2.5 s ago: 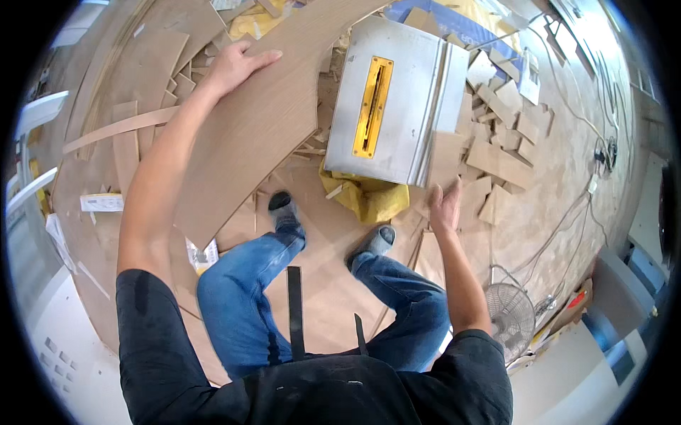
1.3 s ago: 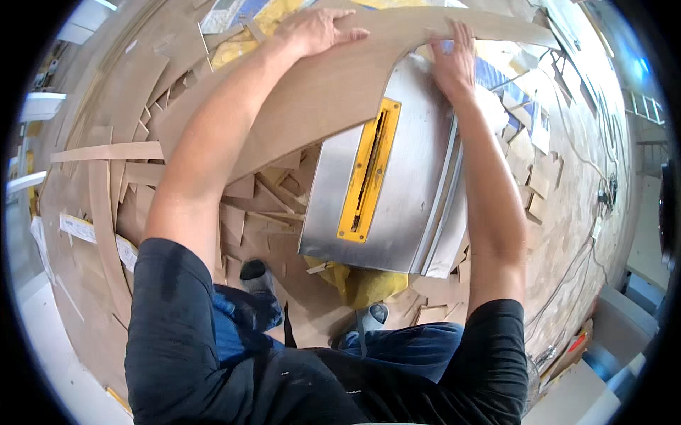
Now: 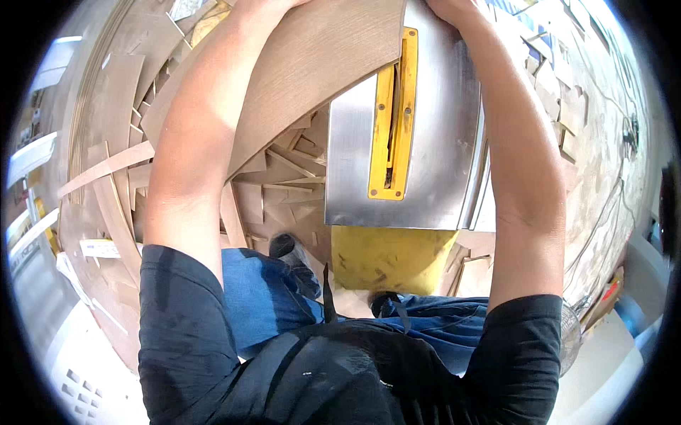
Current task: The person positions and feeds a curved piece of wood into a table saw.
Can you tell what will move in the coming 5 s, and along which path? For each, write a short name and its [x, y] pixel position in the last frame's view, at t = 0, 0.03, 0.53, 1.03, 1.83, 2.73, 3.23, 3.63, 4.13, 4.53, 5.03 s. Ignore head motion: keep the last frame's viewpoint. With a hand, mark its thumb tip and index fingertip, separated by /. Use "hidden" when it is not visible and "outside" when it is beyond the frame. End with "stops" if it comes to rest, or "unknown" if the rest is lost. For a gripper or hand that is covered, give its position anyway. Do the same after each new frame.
large curved wood panel: [335, 42] [333, 44] [337, 45] [341, 46] [341, 52] [351, 59] [349, 59] [348, 63] [350, 64] stops
left hand: outside outside outside outside outside outside outside outside outside outside [371, 5]/outside
right hand: outside outside outside outside outside outside outside outside outside outside [424, 1]/outside

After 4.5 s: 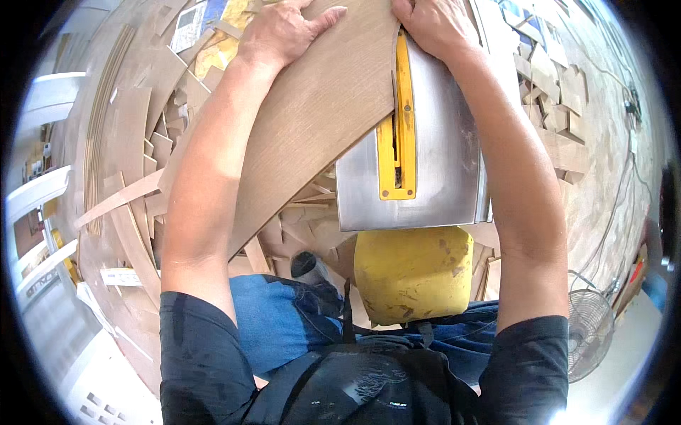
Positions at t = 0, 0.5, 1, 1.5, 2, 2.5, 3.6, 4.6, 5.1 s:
large curved wood panel: [346, 69] [346, 74] [347, 78] [343, 68] [330, 10] [344, 14] outside [427, 34] [424, 44]
left hand: [348, 9]/outside [350, 14]/outside [345, 24]/[314, 9] [343, 22]/[305, 5] outside outside [263, 18]/[272, 25] [340, 7]/[332, 29] [336, 14]/[330, 33]
right hand: outside [401, 2]/outside [404, 7]/outside [395, 4]/outside outside [506, 4]/outside [540, 92]/[553, 78] [523, 244]/[530, 227] [524, 247]/[532, 229]

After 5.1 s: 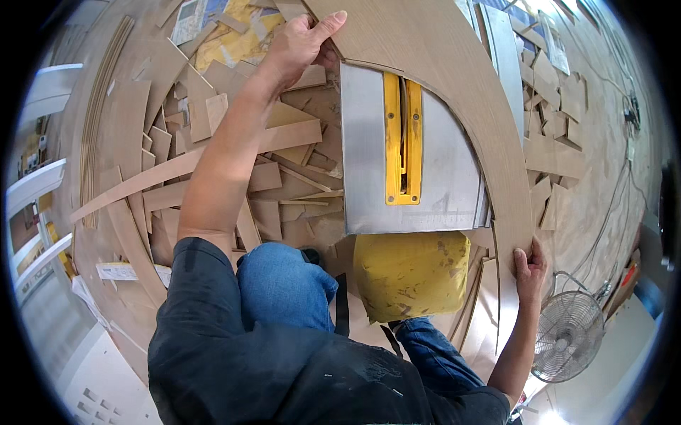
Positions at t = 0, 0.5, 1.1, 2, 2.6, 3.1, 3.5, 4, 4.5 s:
large curved wood panel: [431, 51] [431, 58] [430, 59] [473, 68] [448, 70] [445, 73] [438, 77] [443, 85] [441, 81]
thin wood sliver: hidden hidden hidden [376, 66] [289, 70] [289, 80] stops
left hand: [345, 17]/[336, 34] [340, 22]/[336, 38] [337, 22]/[331, 41] [372, 101]/[349, 75] [287, 82]/[282, 83] [400, 242]/[395, 225] [418, 225]/[403, 224] [426, 228]/[402, 229] [425, 231]/[400, 225]
right hand: [517, 250]/[525, 232] [516, 253]/[525, 235] [516, 253]/[524, 235] [516, 243]/[526, 214] [466, 251]/[480, 216] [452, 275]/[476, 237] [446, 266]/[470, 229] stops

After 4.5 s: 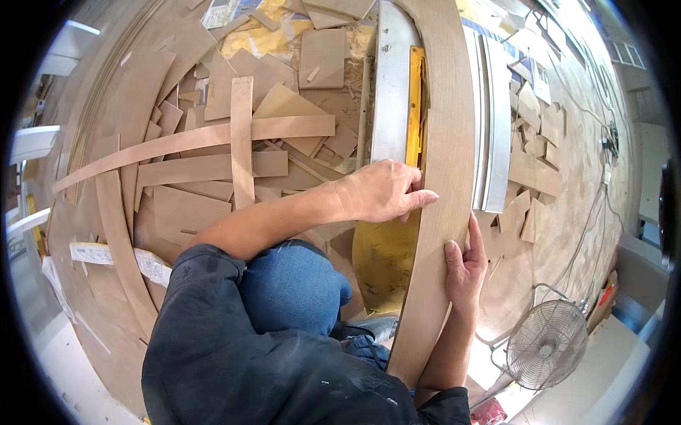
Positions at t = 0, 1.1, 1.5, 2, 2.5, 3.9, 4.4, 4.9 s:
left hand: [437, 197]/[409, 200] [432, 197]/[405, 200] [429, 197]/[400, 193] [427, 192]/[396, 195] [429, 190]/[401, 197] [426, 186]/[402, 191] stops

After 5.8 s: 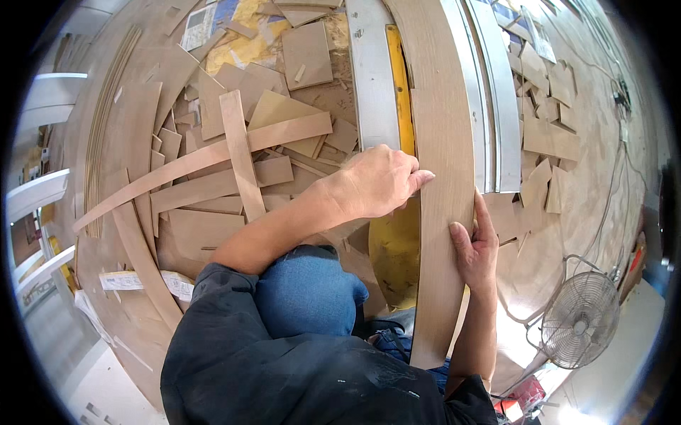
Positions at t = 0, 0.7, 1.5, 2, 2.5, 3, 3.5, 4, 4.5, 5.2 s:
large curved wood panel: [439, 69] [438, 72] [441, 82] [440, 87] [443, 93] [445, 94] [446, 94] [441, 94] [439, 96] [446, 99]
left hand: [427, 175]/[403, 184] [427, 181]/[401, 191] [429, 197]/[400, 196] [430, 203]/[399, 201] [431, 209]/[398, 206] [434, 194]/[401, 208] [434, 188]/[413, 194] [428, 184]/[411, 194] [423, 172]/[409, 181] [431, 180]/[416, 189]
right hand: [454, 223]/[473, 190] [454, 230]/[473, 197] [453, 242]/[471, 207] [452, 247]/[470, 213] [452, 252]/[472, 218] [454, 254]/[474, 219] [451, 254]/[472, 219] [448, 252]/[467, 218] [443, 242]/[463, 207] [451, 247]/[469, 212]

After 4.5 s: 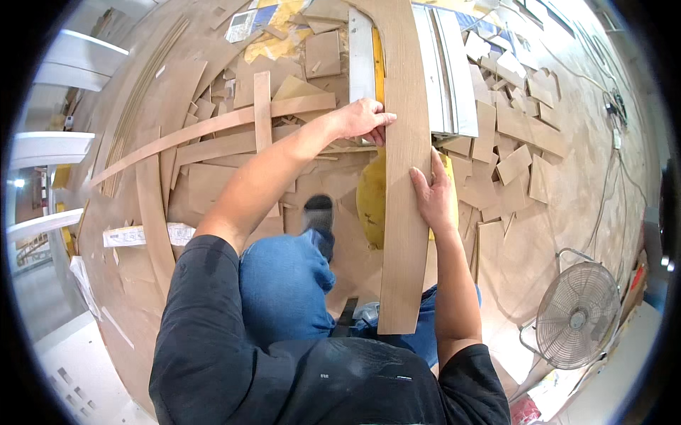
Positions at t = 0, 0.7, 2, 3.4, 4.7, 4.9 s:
large curved wood panel: [403, 64] [408, 66] [410, 72] [413, 78] [412, 83] [411, 83]
left hand: [396, 118]/[387, 129] [401, 119]/[391, 131] [398, 129]/[390, 141] [402, 138]/[390, 147] [396, 140]/[386, 150] [395, 140]/[385, 151]
right hand: [414, 170]/[431, 148] [421, 173]/[437, 154] [419, 185]/[434, 165] [419, 194]/[436, 172] [414, 196]/[431, 175] [413, 196]/[430, 176]

